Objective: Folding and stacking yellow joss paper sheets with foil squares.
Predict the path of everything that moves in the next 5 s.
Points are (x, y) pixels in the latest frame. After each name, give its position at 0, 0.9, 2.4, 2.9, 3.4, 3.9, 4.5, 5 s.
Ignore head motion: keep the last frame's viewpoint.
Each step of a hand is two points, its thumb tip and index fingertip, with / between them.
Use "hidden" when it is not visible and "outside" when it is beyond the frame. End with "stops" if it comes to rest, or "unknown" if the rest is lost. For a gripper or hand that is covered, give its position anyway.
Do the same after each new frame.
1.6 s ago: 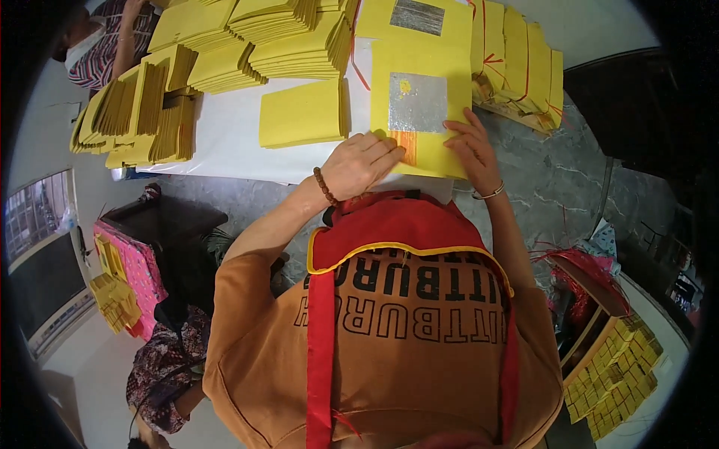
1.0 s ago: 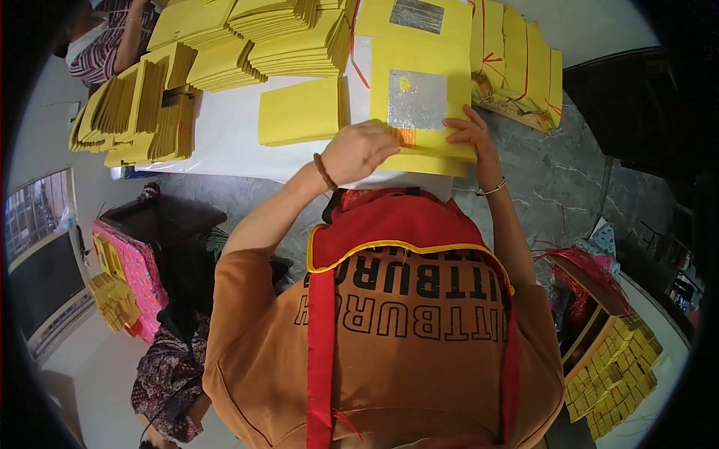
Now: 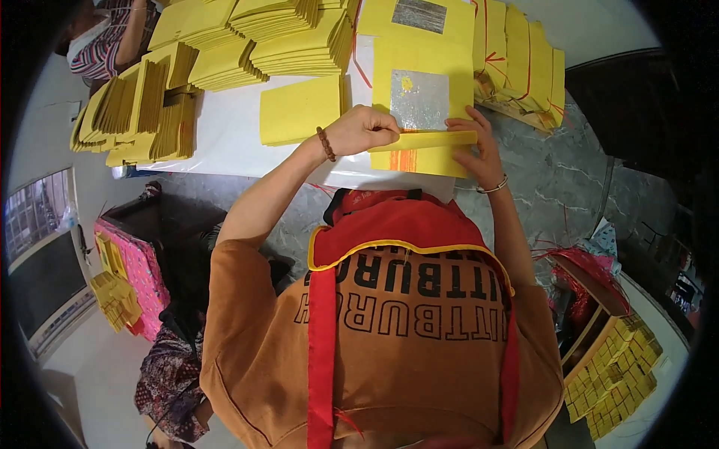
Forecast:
yellow joss paper sheets with foil: (421, 97) (420, 125) (418, 119) (420, 117) (337, 95) (307, 111) (298, 108) (298, 108)
yellow joss paper sheets with foil: hidden (424, 63) (424, 63) (424, 63) (424, 63) (424, 63) (424, 63) (423, 104)
left hand: (391, 139)/(391, 141) (377, 152)/(384, 142) (433, 140)/(437, 106) (427, 155)/(436, 119) (330, 121)/(339, 86) (308, 142)/(319, 109) (363, 146)/(376, 112) (402, 159)/(401, 151)
right hand: (457, 143)/(450, 130) (452, 172)/(448, 159) (454, 140)/(459, 116) (436, 168)/(445, 133) (480, 140)/(477, 124) (465, 138)/(463, 128) (448, 148)/(445, 128) (473, 126)/(454, 120)

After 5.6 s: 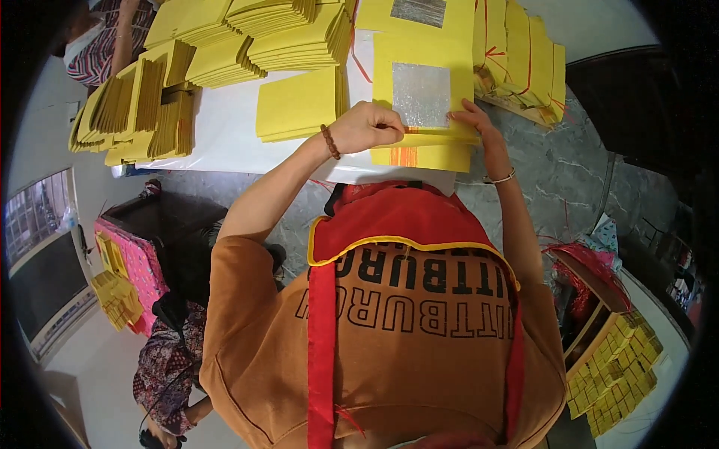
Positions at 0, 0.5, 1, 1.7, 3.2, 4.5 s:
yellow joss paper sheets with foil: (422, 94) (425, 86) (421, 122) (421, 108) (419, 114) (300, 103)
left hand: (397, 137)/(400, 139) (387, 117)/(396, 97) (382, 152)/(390, 144) (385, 113)/(381, 113) (427, 143)/(443, 112) (305, 132)/(312, 104)
right hand: (476, 124)/(457, 115) (459, 128)/(459, 109) (456, 169)/(451, 157) (453, 123)/(462, 102) (458, 151)/(452, 129) (458, 143)/(456, 126)

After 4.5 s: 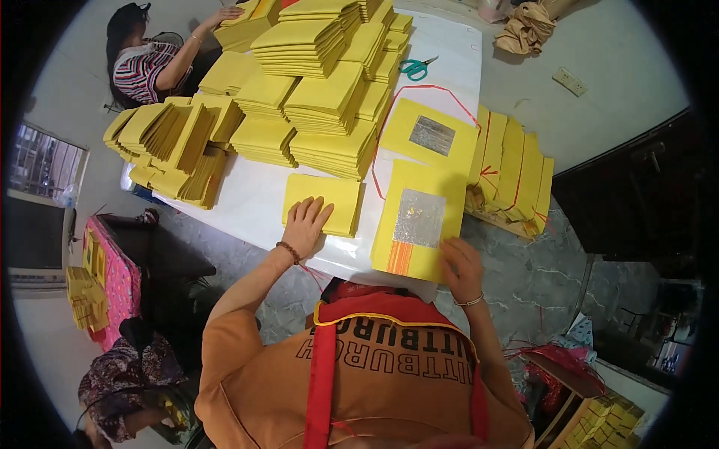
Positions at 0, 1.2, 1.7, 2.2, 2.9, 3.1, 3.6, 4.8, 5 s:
left hand: (317, 228)/(329, 205) (400, 256)/(399, 255) (401, 250)/(400, 249) (398, 249)/(399, 251) (389, 273)/(419, 261) (393, 270)/(410, 259) (390, 235)/(399, 221) (389, 230)/(376, 239) (390, 229)/(379, 235)
right hand: (443, 260)/(444, 246) (461, 240)/(445, 239) (462, 241)/(446, 237) (438, 267)/(439, 242) (440, 255)/(440, 246) (440, 257)/(440, 244) (445, 248)/(448, 229) stops

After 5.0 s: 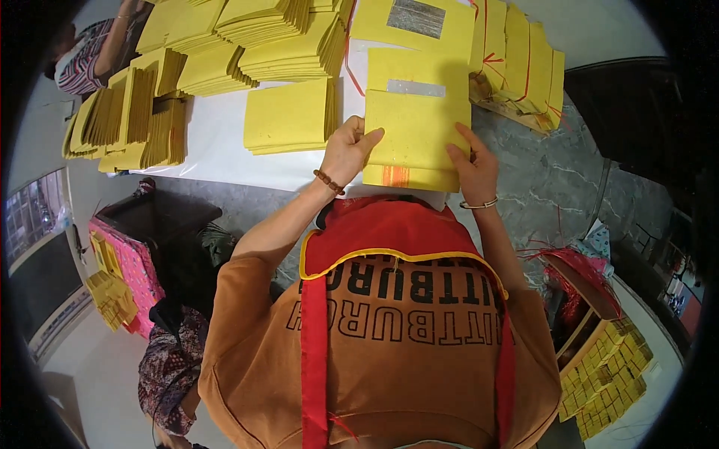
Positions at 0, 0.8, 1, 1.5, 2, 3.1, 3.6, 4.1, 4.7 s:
yellow joss paper sheets with foil: (416, 131) (416, 133) (415, 132) (385, 116) (291, 114) (282, 110) stops
yellow joss paper sheets with foil: (418, 70) (418, 70) (418, 70) (418, 70) (418, 70) (418, 115) (417, 108) (417, 113) (418, 151)
left hand: (379, 130)/(367, 140) (425, 159)/(427, 118) (423, 171)/(432, 129) (375, 139)/(395, 105) (292, 141)/(301, 111) (400, 174)/(405, 155) (394, 146)/(392, 147) (388, 141)/(395, 139) (368, 174)/(384, 158)
right hand: (450, 147)/(456, 128) (421, 183)/(436, 149) (421, 185)/(436, 150) (496, 138)/(485, 122) (474, 145)/(469, 131) (473, 133)/(452, 127) (445, 159)/(447, 134) (448, 155)/(444, 139) (451, 199)/(451, 189)

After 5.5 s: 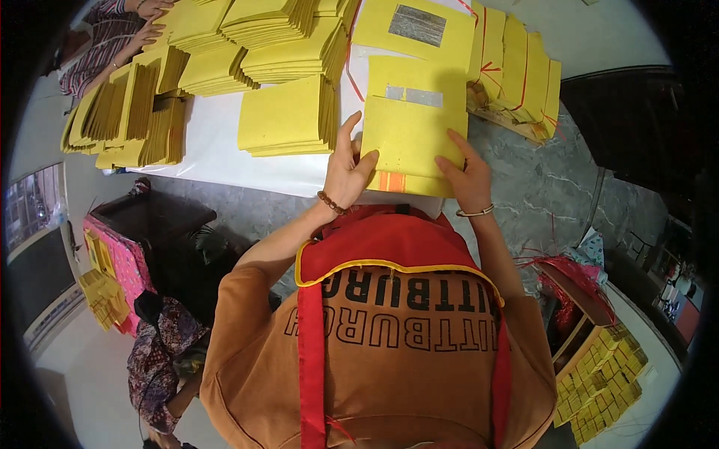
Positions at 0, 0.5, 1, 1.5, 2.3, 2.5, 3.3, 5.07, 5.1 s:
yellow joss paper sheets with foil: (413, 137) (416, 138) (416, 138) (412, 141) (288, 120) (286, 119) (278, 113) stops
yellow joss paper sheets with foil: (417, 77) (417, 77) (417, 77) (417, 77) (417, 77) (417, 77) (413, 119) (414, 136) (411, 134)
left hand: (373, 154)/(357, 116) (378, 150)/(367, 111) (426, 164)/(432, 127) (415, 164)/(430, 138) (286, 142)/(297, 117) (285, 151)/(295, 113) (384, 175)/(386, 168) (366, 151)/(367, 150) (366, 147)/(366, 148)
right hand: (438, 161)/(447, 133) (439, 158)/(449, 133) (425, 195)/(439, 163) (489, 163)/(486, 135) (449, 166)/(447, 152) (442, 170)/(440, 154) (463, 156)/(445, 153) (443, 168)/(444, 151) (443, 165)/(445, 147)

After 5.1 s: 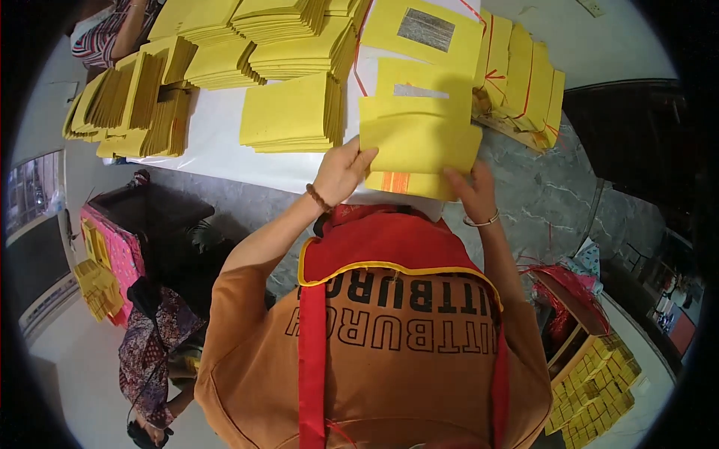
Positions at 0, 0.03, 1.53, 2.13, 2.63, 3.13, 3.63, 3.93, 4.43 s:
yellow joss paper sheets with foil: (420, 139) (418, 137) (412, 136) (415, 126) (287, 112) (292, 113) (282, 109) stops
yellow joss paper sheets with foil: (424, 79) (424, 79) (424, 79) (424, 79) (424, 79) (424, 79) (424, 79) (418, 127) (420, 121)
left hand: (373, 152)/(373, 151) (373, 148)/(372, 149) (424, 161)/(429, 128) (413, 153)/(429, 126) (280, 129)/(292, 105) (287, 140)/(302, 110) (342, 167)/(368, 143) (388, 184)/(391, 167) (385, 166)/(383, 163)
right hand: (448, 172)/(449, 156) (448, 169)/(450, 152) (433, 165)/(455, 135) (460, 158)/(475, 129) (460, 161)/(464, 136) (448, 167)/(447, 148) (434, 169)/(435, 151) (444, 164)/(441, 150) (466, 155)/(447, 147)

